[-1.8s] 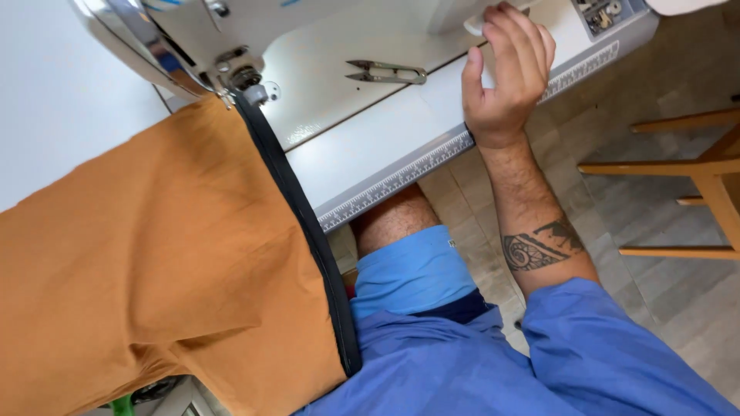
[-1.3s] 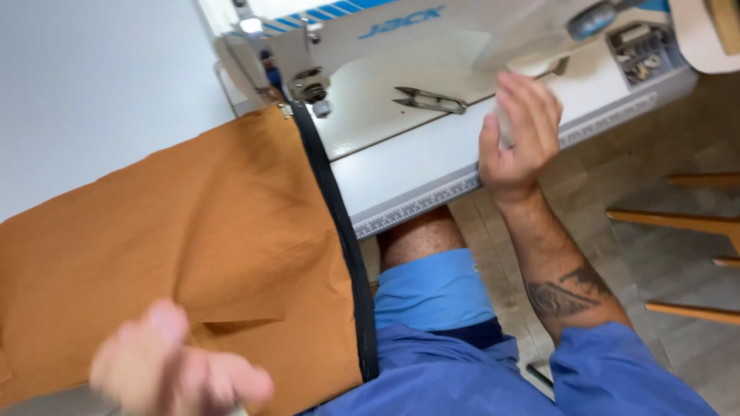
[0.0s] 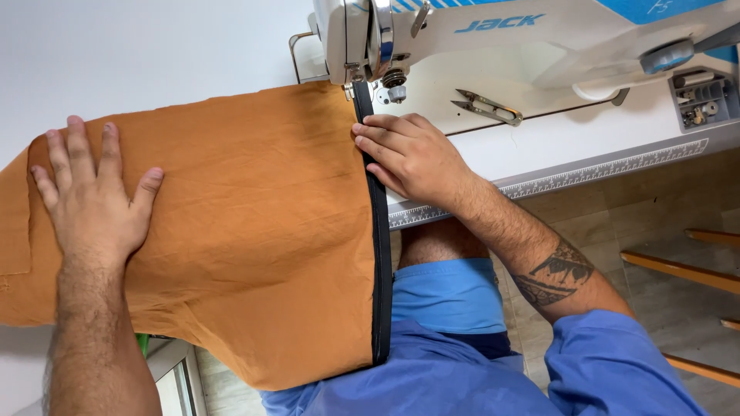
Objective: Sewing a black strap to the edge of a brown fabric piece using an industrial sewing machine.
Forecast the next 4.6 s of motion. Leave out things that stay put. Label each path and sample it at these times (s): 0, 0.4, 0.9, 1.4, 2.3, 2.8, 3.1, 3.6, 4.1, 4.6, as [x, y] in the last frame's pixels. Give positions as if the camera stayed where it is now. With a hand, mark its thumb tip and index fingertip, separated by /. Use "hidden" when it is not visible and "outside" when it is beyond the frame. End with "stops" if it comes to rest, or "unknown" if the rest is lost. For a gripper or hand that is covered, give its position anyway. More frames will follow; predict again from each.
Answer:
brown fabric piece: [214, 220] [215, 210] [211, 208] [212, 197] [207, 193] [209, 189] [207, 189] [207, 184] stops
black strap: [379, 220] [379, 215] [378, 213] [379, 203] [377, 200] [379, 198] [380, 199] [379, 192] [377, 180] [378, 165]
left hand: [158, 170]/[109, 127] [155, 156]/[105, 113] [155, 152]/[103, 111] [152, 135]/[99, 95] [147, 125]/[96, 82] [152, 128]/[99, 86] [149, 129]/[99, 86] [145, 120]/[98, 74] [141, 99]/[83, 52] [98, 225]/[21, 203]
right hand: [366, 163]/[356, 137] [365, 153]/[354, 125] [364, 162]/[358, 142] [360, 157]/[354, 128] [362, 169]/[351, 139] [362, 163]/[354, 138] [363, 162]/[355, 141] [361, 157]/[355, 131] [362, 150]/[354, 119] [390, 256]/[403, 226]

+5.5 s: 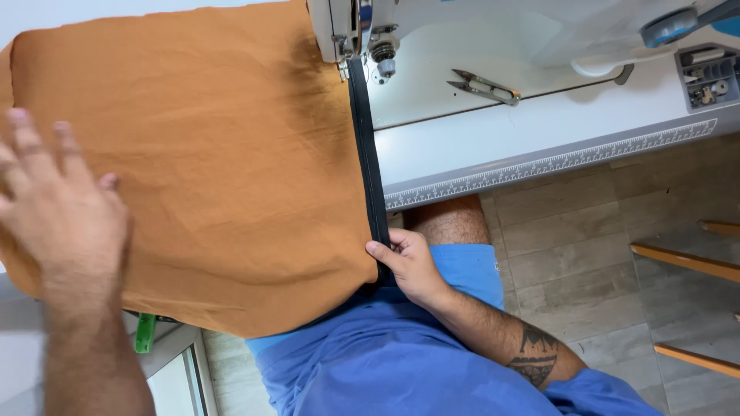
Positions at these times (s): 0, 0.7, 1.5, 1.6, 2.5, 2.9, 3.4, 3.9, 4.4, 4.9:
brown fabric piece: [197, 162] [187, 154] [177, 153] [179, 150] [176, 152] [170, 146] [175, 143] [186, 139] [191, 137] [196, 135]
black strap: [369, 168] [369, 164] [370, 166] [367, 162] [369, 163] [367, 160] [363, 153] [367, 148] [366, 149] [367, 141]
left hand: [110, 178]/[57, 126] [359, 165]/[351, 102] [357, 165]/[327, 95] [358, 164]/[332, 97] [356, 157]/[324, 83] [353, 141]/[321, 68] [327, 100]/[305, 52] [316, 49]/[330, 6] [317, 49]/[323, 17] [314, 31]/[309, 11]
right hand: [368, 244]/[363, 247] [369, 243]/[372, 250] [353, 128]/[348, 115] [352, 129]/[347, 116] [352, 132]/[342, 107] [352, 130]/[344, 101] [349, 139]/[345, 121] [352, 140]/[349, 125] [349, 141]/[349, 119] [345, 144]/[346, 105]

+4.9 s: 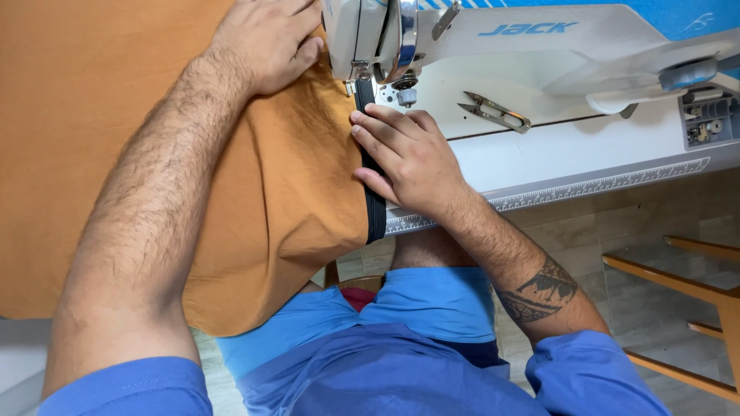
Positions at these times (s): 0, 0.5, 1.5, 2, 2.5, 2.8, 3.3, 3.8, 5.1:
brown fabric piece: [185, 150] [184, 155] [204, 190] [208, 185] [164, 195] [166, 194] [163, 189] [192, 181] [182, 154]
black strap: [372, 164] [372, 171] [382, 199] [377, 199] [378, 196] [380, 192] [379, 198] [373, 199] [377, 187]
right hand: [351, 169]/[354, 129] [369, 165]/[369, 143] [373, 272]/[364, 278] [371, 283]/[369, 287] [373, 286]/[370, 289] [375, 285]/[367, 279] [368, 291]/[370, 301] [368, 292]/[360, 290] [366, 148]/[360, 127]

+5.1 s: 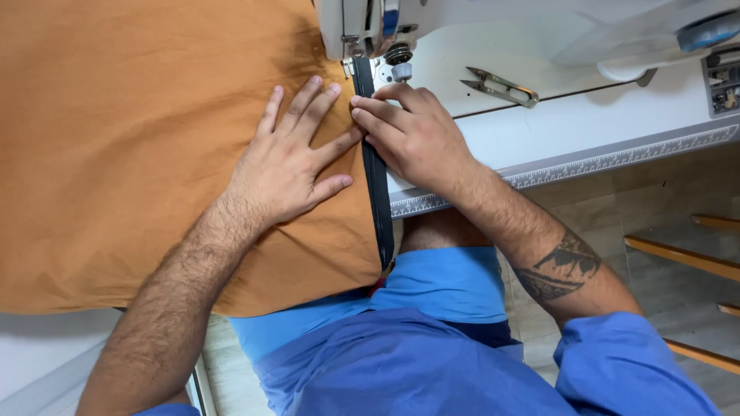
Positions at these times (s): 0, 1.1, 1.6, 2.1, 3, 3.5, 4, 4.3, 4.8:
brown fabric piece: [179, 144] [169, 131] [159, 126] [168, 145] [182, 147] [185, 135] [187, 142] [173, 139] [168, 137]
black strap: [377, 171] [374, 156] [372, 148] [369, 161] stops
left hand: [354, 181]/[359, 130] [350, 166]/[358, 112] [348, 151]/[356, 95] [208, 128]/[173, 61] [116, 120]/[61, 64] [107, 87]/[53, 27] [75, 122]/[4, 80] [77, 144]/[9, 90] [70, 127]/[5, 73]
right hand: [364, 131]/[357, 110] [374, 122]/[362, 105] [379, 118]/[356, 92] [362, 146]/[354, 126] [353, 152]/[353, 129] [354, 139]/[348, 106] [362, 141]/[362, 130] [357, 145]/[353, 130] [353, 145]/[349, 113]

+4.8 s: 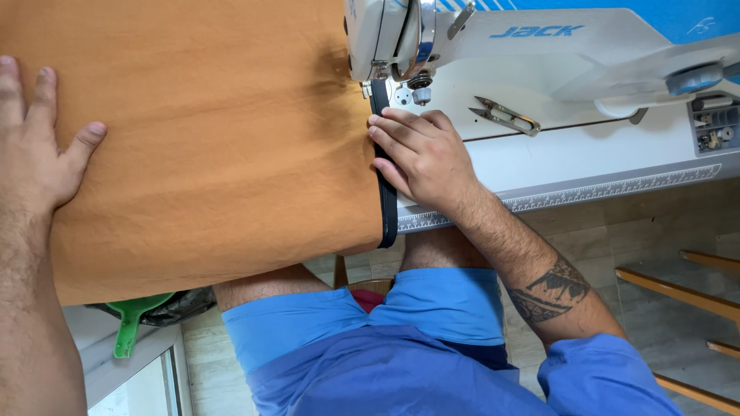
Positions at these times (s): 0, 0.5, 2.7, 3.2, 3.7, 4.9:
brown fabric piece: [197, 139] [201, 141] [205, 144] [207, 138] [201, 142] [155, 141]
right hand: [371, 157]/[370, 127] [374, 159]/[381, 139] [372, 165]/[372, 145] [372, 159]/[373, 132] [374, 162]/[375, 140] [380, 169]/[375, 146]

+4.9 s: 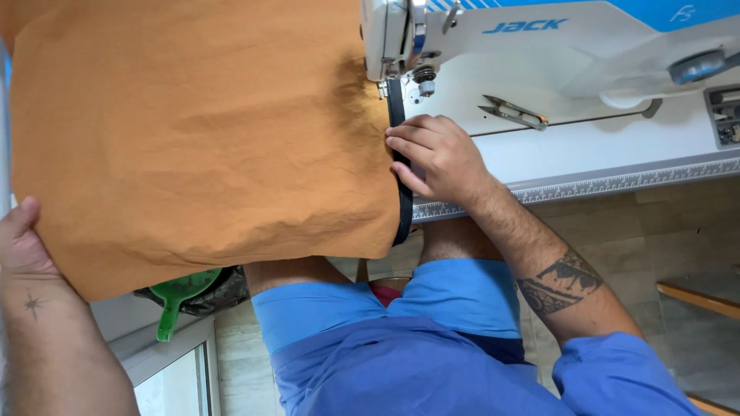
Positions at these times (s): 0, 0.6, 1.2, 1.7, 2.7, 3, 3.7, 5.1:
brown fabric piece: [202, 139] [217, 140] [230, 141] [227, 144] [240, 134] [243, 135] [235, 133] [234, 125]
left hand: [34, 202]/[49, 169] [45, 173]/[39, 195] [324, 145]/[302, 88] [325, 144]/[303, 88] [370, 153]/[353, 97] [380, 183]/[371, 118] [385, 182]/[378, 116] [398, 187]/[381, 115]
right hand: [392, 161]/[387, 141] [395, 164]/[392, 145] [392, 163]/[388, 147] [391, 161]/[388, 144] [393, 153]/[391, 135] [394, 150]/[398, 140] [393, 152]/[390, 128] [398, 145]/[393, 132]

